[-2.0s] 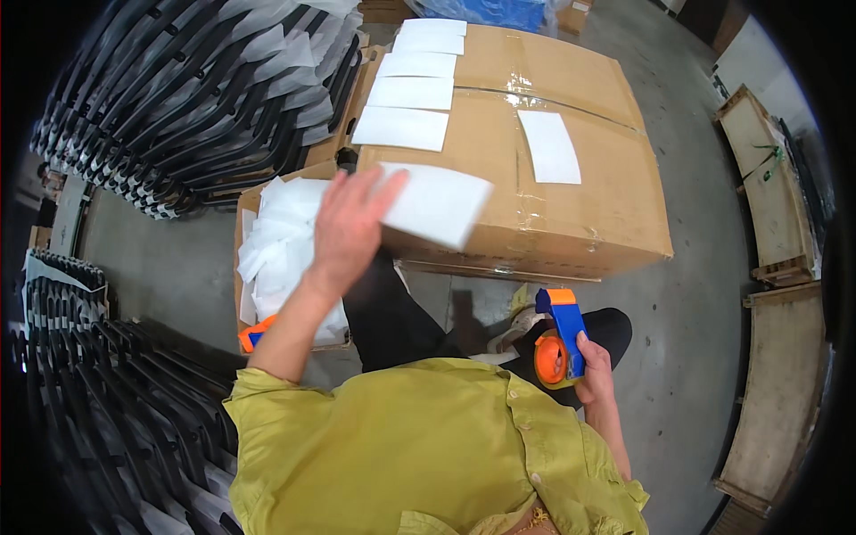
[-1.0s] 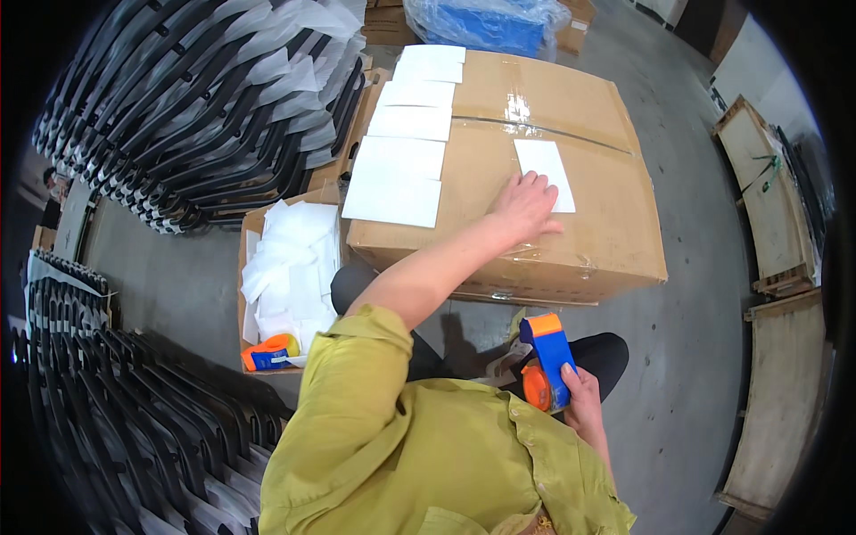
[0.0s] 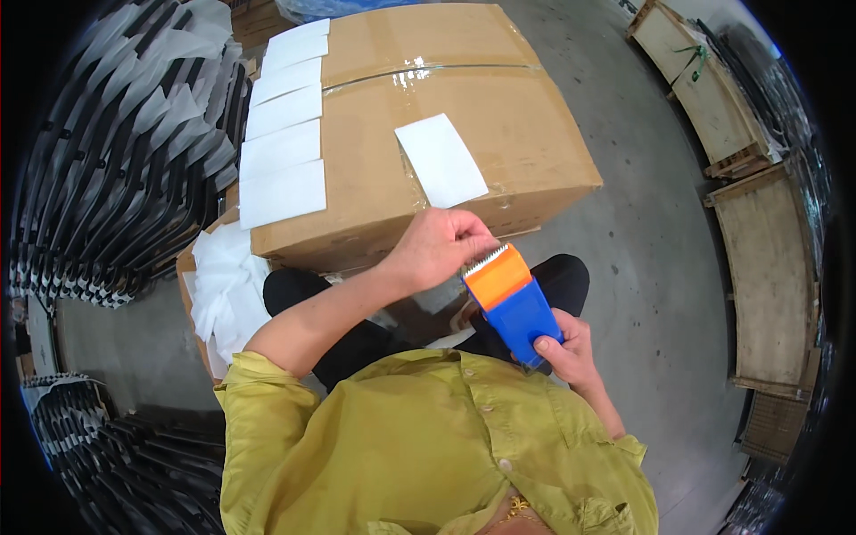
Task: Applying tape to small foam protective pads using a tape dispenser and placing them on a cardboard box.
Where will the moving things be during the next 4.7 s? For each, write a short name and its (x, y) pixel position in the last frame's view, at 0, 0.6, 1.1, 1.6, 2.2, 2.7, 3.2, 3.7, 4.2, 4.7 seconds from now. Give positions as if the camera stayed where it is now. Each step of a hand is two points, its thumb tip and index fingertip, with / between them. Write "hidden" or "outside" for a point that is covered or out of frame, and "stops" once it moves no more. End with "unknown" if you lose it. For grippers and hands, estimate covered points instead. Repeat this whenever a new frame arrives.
blue and orange tape dispenser: (514, 305) (496, 245) (497, 237) (483, 296) (512, 319) (465, 257) (488, 277) (519, 268) (561, 215) (552, 215)
white foam pad: (441, 162) (446, 167) (445, 164) (425, 209) (557, 288) (547, 305) (293, 257) (336, 36) (342, 16) (342, 33)
left hand: (492, 243)/(484, 248) (450, 137)/(443, 135) (383, 182)/(386, 188) (446, 232)/(453, 227) (496, 294)/(507, 278) (482, 347)/(497, 323) (266, 288)/(262, 251) (321, 61)/(313, 29) (336, 31)/(328, 19) (332, 38)/(322, 39)
right hand: (532, 343)/(529, 339) (519, 252)/(504, 265) (515, 235)/(497, 249) (503, 311)/(492, 319) (530, 307)/(517, 305) (503, 273)/(489, 283) (519, 275)/(505, 284) (546, 275)/(533, 284) (589, 221)/(577, 228) (580, 224)/(568, 225)

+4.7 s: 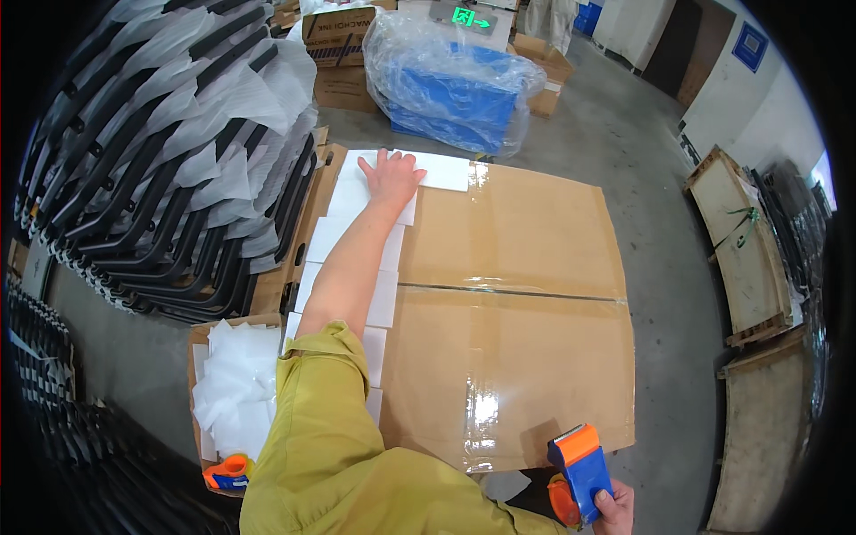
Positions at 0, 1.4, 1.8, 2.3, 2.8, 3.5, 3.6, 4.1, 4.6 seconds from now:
blue and orange tape dispenser: (580, 473) (503, 521) (513, 522) (541, 523) outside (536, 512) (536, 505) (527, 524) outside
white foam pad: hidden hidden (236, 434) (493, 425) (518, 464) (510, 436) (507, 423) (494, 491) (480, 463)
left hand: (422, 176)/(410, 170) (269, 426)/(252, 425) (225, 436)/(223, 436) (463, 406)/(456, 356) (541, 521)/(537, 513) (510, 399)/(504, 386) (505, 387)/(498, 373) (460, 467)/(470, 477) (491, 456)/(497, 443)
right hand: (600, 493)/(590, 481) outside/(523, 530) outside/(531, 534) outside outside (553, 529)/(539, 524) (553, 518)/(536, 511) outside/(531, 529) outside

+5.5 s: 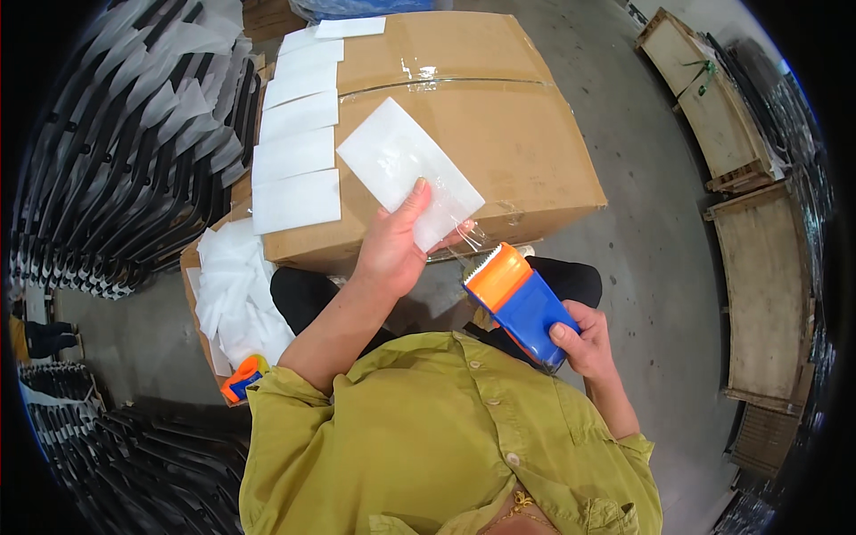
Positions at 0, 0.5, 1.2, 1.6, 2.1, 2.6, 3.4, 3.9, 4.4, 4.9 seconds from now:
blue and orange tape dispenser: (522, 304) (536, 317) (529, 315) (531, 332) (535, 308) (524, 293) (505, 297) (500, 301) (491, 306) (505, 318)
white foam pad: (409, 171) (557, 236) (412, 174) (598, 319) (351, 49) (354, 52) (347, 50) stops
white foam pad: hidden hidden hidden hidden hidden hidden hidden hidden (223, 361) (376, 25)
left hand: (426, 185)/(446, 185) (505, 264)/(515, 252) (424, 185)/(441, 181) (511, 285)/(534, 261) (346, 64)/(339, 43) (363, 63)/(346, 49) (195, 311)/(187, 310) (254, 338)/(242, 332) (210, 375)/(203, 373) (315, 93)/(319, 61)
right hand: (547, 328)/(545, 331) (558, 303)/(539, 300) (561, 336)/(555, 342) (556, 298)/(542, 309) (557, 314)/(544, 322) (547, 303)/(537, 313) (532, 293)/(528, 312) (523, 308)/(523, 318) (513, 311)/(516, 321) (524, 331)/(519, 335)

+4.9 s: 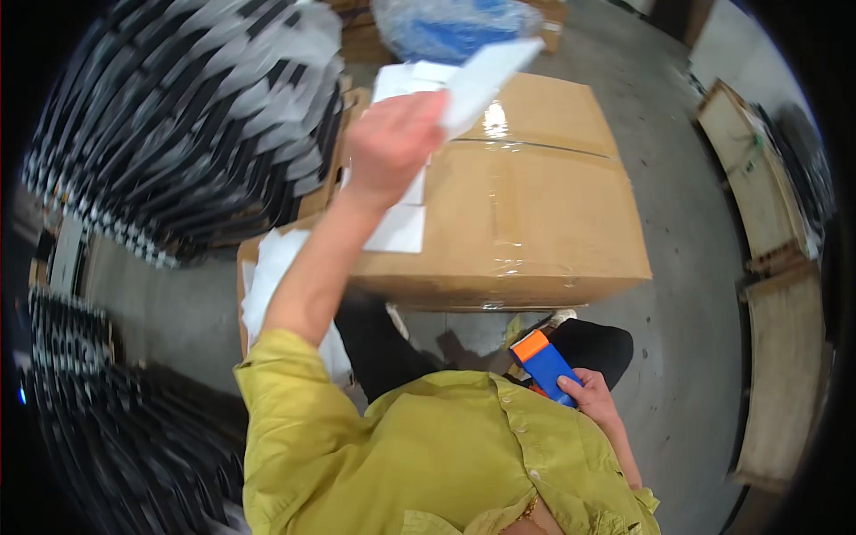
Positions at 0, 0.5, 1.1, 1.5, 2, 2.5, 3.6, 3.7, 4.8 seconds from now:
blue and orange tape dispenser: (546, 368) (577, 377) (553, 368) (541, 357) (521, 323) (524, 350) (563, 363) stops
white foam pad: hidden hidden (514, 244) (514, 244) (505, 240) (487, 266) (462, 121) (456, 119) (444, 121)
white foam pad: (481, 83) (546, 169) (530, 159) (530, 159) (530, 159) (530, 159) (530, 159) (530, 159) (539, 155)
white foam pad: hidden (573, 191) (533, 184) stops
left hand: (429, 135)/(442, 109) (549, 214)/(560, 207) (549, 306)/(546, 312) (517, 225)/(511, 225) (495, 206)/(490, 196) (487, 272)/(507, 291) (440, 143)/(446, 112) (432, 135)/(437, 107) (552, 185)/(535, 148)
right hand: (561, 381)/(555, 385) (586, 400)/(581, 403) (566, 404)/(568, 391) (552, 394)/(547, 391) (537, 329)/(523, 337) (544, 369)/(535, 373) (586, 361)/(571, 371) (582, 360)/(568, 370) (581, 374)/(566, 378)

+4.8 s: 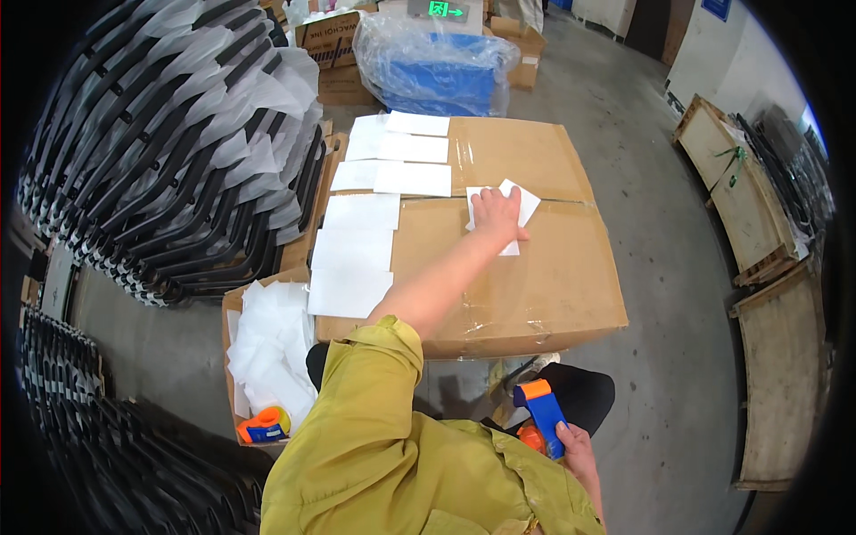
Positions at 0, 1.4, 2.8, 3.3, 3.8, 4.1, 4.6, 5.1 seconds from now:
blue and orange tape dispenser: (542, 417) (534, 412) (517, 418) (499, 396) (491, 385) (485, 403) (505, 428) (516, 440)
white foam pad: (511, 209) (530, 241) (445, 307) (447, 309) (446, 317) (437, 326) (430, 309) (543, 427)
left hand: (527, 236)/(509, 199) (520, 240)/(520, 210) (494, 368)/(492, 370) (444, 282)/(439, 279) (401, 313)/(400, 319) (442, 337)/(464, 347) (446, 328)/(453, 321) (498, 410)/(504, 406)
right hand: (559, 424)/(544, 428) (549, 419)/(535, 423) (536, 449)/(531, 444) (520, 419)/(513, 421) (513, 389)/(496, 395) (509, 412)/(502, 419) (528, 446)/(522, 448) (544, 420)/(529, 421)

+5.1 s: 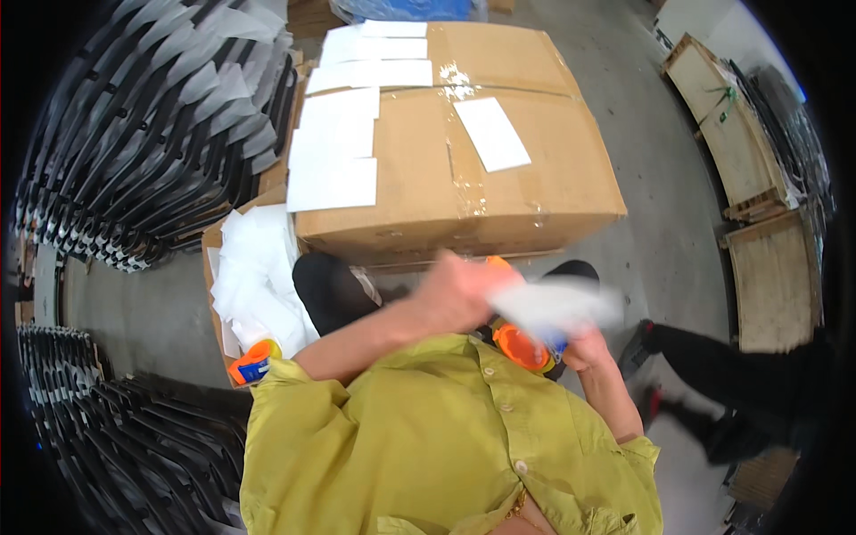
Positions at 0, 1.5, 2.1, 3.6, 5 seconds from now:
blue and orange tape dispenser: (524, 332) (543, 312) (576, 313) (562, 245) (551, 325)
white foam pad: (555, 308) (391, 109) stops
white foam pad: (492, 134) (492, 134) (492, 134) (504, 169) (605, 272)
left hand: (503, 292)/(509, 286) (459, 135)/(439, 121) (549, 216)/(540, 211) (478, 123)/(467, 112) (519, 266)/(533, 242)
right hand: (552, 306)/(536, 310) (565, 310)/(554, 322) (598, 345)/(591, 348) (582, 243)/(568, 255) (561, 307)/(559, 313)

